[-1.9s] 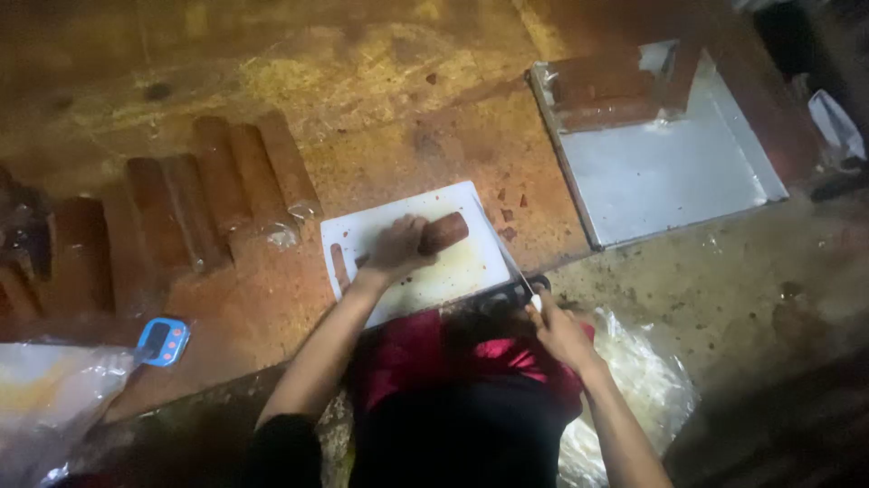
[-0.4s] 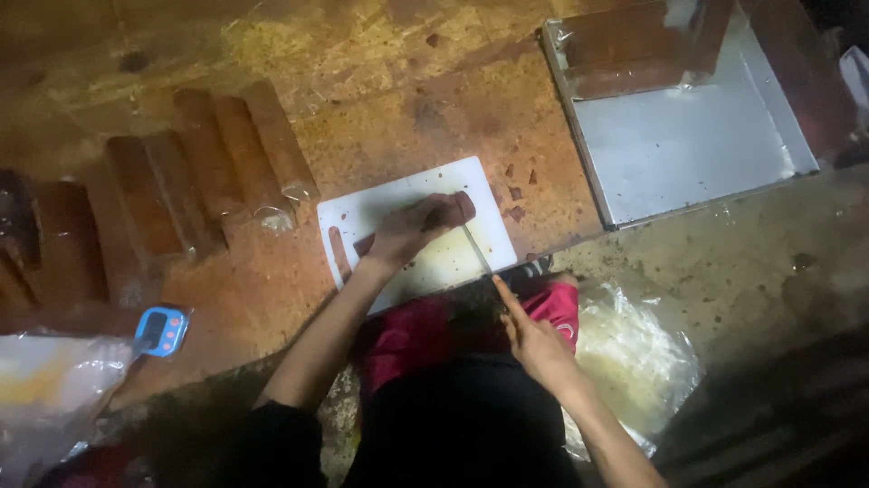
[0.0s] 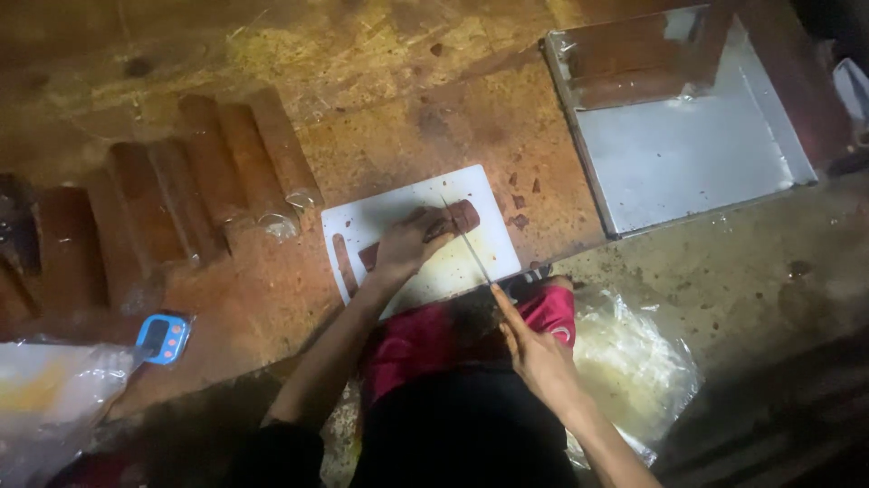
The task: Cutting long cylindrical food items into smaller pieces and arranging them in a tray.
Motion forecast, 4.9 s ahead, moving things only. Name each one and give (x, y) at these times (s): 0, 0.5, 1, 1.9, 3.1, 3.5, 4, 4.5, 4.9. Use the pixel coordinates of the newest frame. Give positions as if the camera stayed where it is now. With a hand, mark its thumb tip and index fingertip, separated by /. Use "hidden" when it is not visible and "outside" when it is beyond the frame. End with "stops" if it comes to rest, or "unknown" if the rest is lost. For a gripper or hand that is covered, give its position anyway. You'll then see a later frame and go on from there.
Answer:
white-handled kitchen knife: (482, 268) (467, 260) (471, 275) (474, 284) (455, 289) (415, 227) (451, 304) (421, 269) (419, 271)
left hand: (450, 235)/(445, 220) (446, 225)/(440, 214) (441, 241)/(436, 221) (428, 250)/(425, 226) (420, 257)/(416, 230) (422, 256)/(420, 233) (418, 259)/(412, 237) (412, 261)/(408, 236) (413, 260)/(412, 247)
right hand: (504, 330)/(499, 286) (482, 318)/(476, 278) (490, 345)/(489, 299) (488, 356)/(488, 310) (480, 363)/(477, 316) (432, 290)/(431, 245) (476, 377)/(468, 330) (444, 332)/(434, 287) (438, 333)/(434, 291)

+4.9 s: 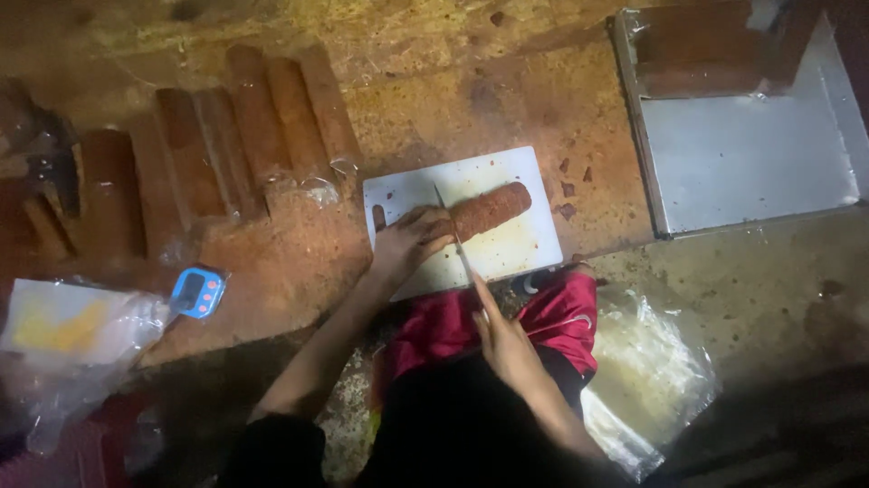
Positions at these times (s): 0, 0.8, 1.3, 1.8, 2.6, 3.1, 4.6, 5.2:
white-handled kitchen knife: (462, 252) (437, 225) (474, 311) (432, 251) (563, 235) (543, 174) stops
brown cylindrical food roll: (471, 218) (470, 220) (466, 223) (467, 218) (466, 225) (475, 218) (718, 216) (718, 216)
brown cylindrical food roll: (699, 81) (699, 81) (699, 81) (699, 81) (699, 81) (699, 81) (699, 81) (751, 101)
clear plastic wrapper: hidden hidden hidden hidden hidden (710, 88) (710, 88) (767, 97)
left hand: (453, 240)/(453, 227) (437, 251)/(436, 231) (421, 246)/(429, 222) (428, 258)/(424, 238) (437, 260)/(415, 225) (461, 257)/(433, 222) (732, 150)/(728, 131) (721, 151)/(694, 124)
right hand: (473, 318)/(473, 274) (448, 289)/(447, 241) (497, 382)/(492, 333) (452, 321)/(445, 273) (552, 281)/(574, 249) (509, 231)/(508, 184) (816, 227)/(847, 188) (717, 200)/(738, 180)

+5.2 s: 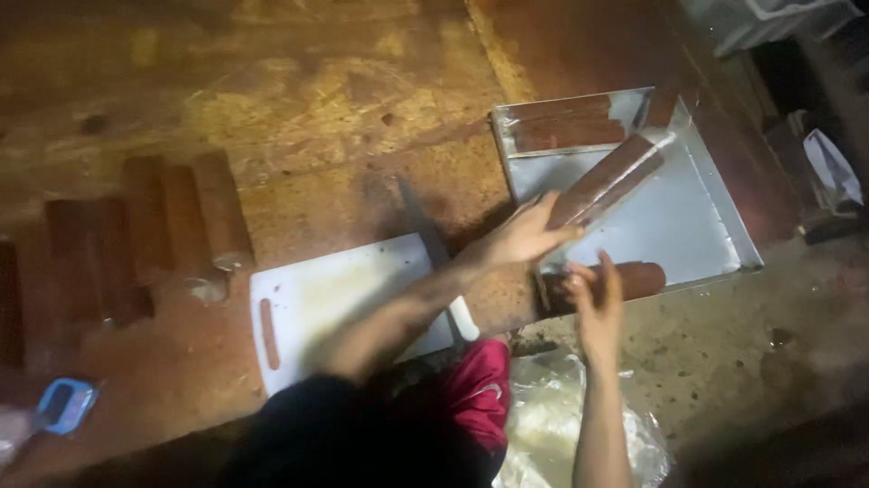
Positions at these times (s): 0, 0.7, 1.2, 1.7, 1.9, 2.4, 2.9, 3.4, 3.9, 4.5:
white-handled kitchen knife: (437, 255) (437, 255) (437, 255) (437, 255) (437, 255) (438, 254) (431, 326) (416, 342) (407, 317) (524, 421)
brown cylindrical food roll: (602, 186) (356, 311) (375, 300) (373, 302) (369, 298) (371, 304) (363, 315) (364, 308) stops
clear plastic wrapper: (611, 183) (417, 302) (543, 413) (574, 466) (574, 466) hidden hidden hidden hidden hidden
left hand: (578, 233)/(561, 206) (359, 300)/(370, 297) (378, 299)/(397, 275) (391, 320)/(379, 280) (383, 318)/(380, 274) (389, 321)/(390, 282) (404, 320)/(406, 297) (402, 316)/(402, 294) (399, 309)/(400, 294) (489, 375)/(505, 346)
right hand: (580, 279)/(600, 258) (474, 299)/(461, 283) outside/(621, 481) unknown

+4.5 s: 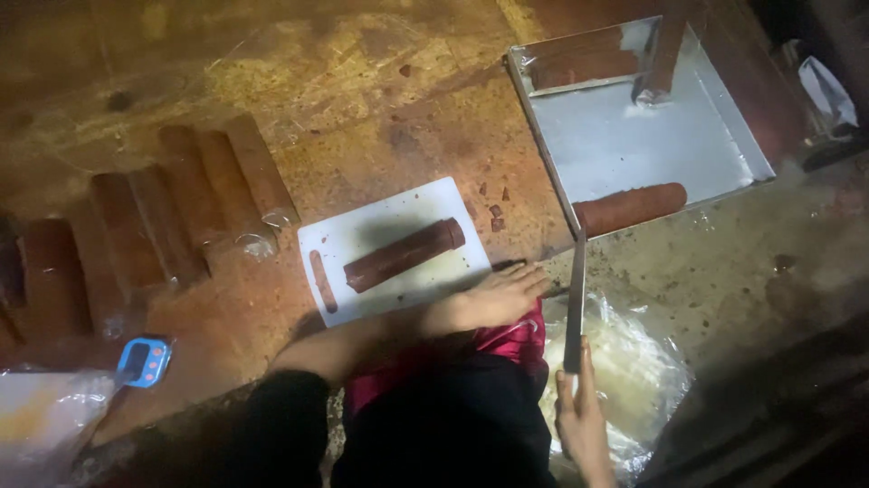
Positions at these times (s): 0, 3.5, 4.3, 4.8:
white-handled kitchen knife: (574, 323) (532, 324) (464, 276) (443, 244)
left hand: (531, 298)/(542, 271) (313, 111)/(296, 98) (436, 253)/(436, 234) (437, 249)/(437, 235)
right hand: (560, 375)/(584, 342) (545, 364)/(539, 357) (481, 342)/(485, 305) (457, 303)/(459, 267)

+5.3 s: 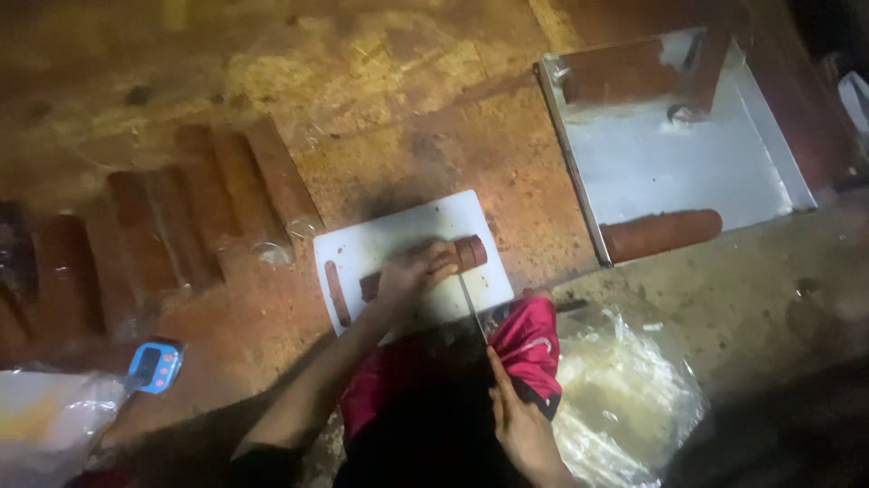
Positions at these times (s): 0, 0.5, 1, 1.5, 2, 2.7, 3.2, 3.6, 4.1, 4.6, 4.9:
white-handled kitchen knife: (477, 320) (478, 324) (434, 235) (476, 331) (440, 282) (459, 339) (419, 280) (430, 320) (419, 322) (409, 302) (431, 352)
left hand: (454, 266)/(449, 256) (444, 279)/(445, 253) (444, 275)/(442, 252) (428, 285)/(426, 260) (433, 277)/(432, 258) (414, 291)/(416, 263) (422, 282)/(419, 265) (422, 282)/(416, 262) (406, 298)/(406, 279) (404, 296)/(401, 274) (394, 306)/(394, 271)
right hand: (491, 396)/(493, 350) (495, 398)/(496, 347) (443, 293)/(442, 256) (492, 411)/(495, 360) (453, 346)/(454, 301) (477, 415)/(481, 365) (434, 342)/(432, 296) (451, 390)/(445, 344) (441, 393)/(434, 344) (426, 362)/(418, 319) (460, 421)/(455, 374)

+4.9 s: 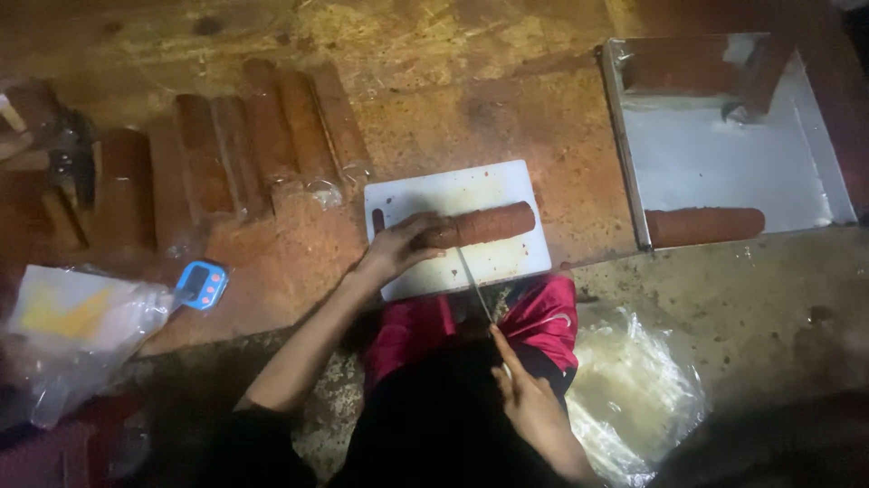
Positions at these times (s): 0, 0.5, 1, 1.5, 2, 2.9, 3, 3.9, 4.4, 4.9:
white-handled kitchen knife: (479, 297) (437, 223) (465, 290) (445, 264) (437, 260) (550, 197) stops
brown cylindrical food roll: (472, 228) (472, 227) (472, 227) (474, 223) (478, 224) (476, 225) (506, 218) (680, 202) (658, 238) (658, 238)
square metal tray: (724, 141) (724, 141) (724, 141) (724, 141) (724, 141) (724, 141) (724, 141) (724, 141) (701, 165) (700, 173)
left hand: (441, 255)/(444, 222) (436, 247)/(438, 233) (433, 257)/(431, 221) (427, 251)/(426, 235) (427, 251)/(424, 232) (451, 260)/(440, 218) (476, 253)/(460, 218) (645, 222)/(632, 195) (666, 193)/(650, 167) (620, 152)/(626, 110)
right hand: (495, 368)/(493, 325) (446, 278)/(446, 236) (479, 361)/(479, 316) (464, 335)/(463, 291) (448, 322)/(446, 284) (501, 244)/(506, 203) (535, 230)/(537, 194) (722, 207)/(728, 190) (709, 233)/(728, 210) (703, 208)/(761, 190)

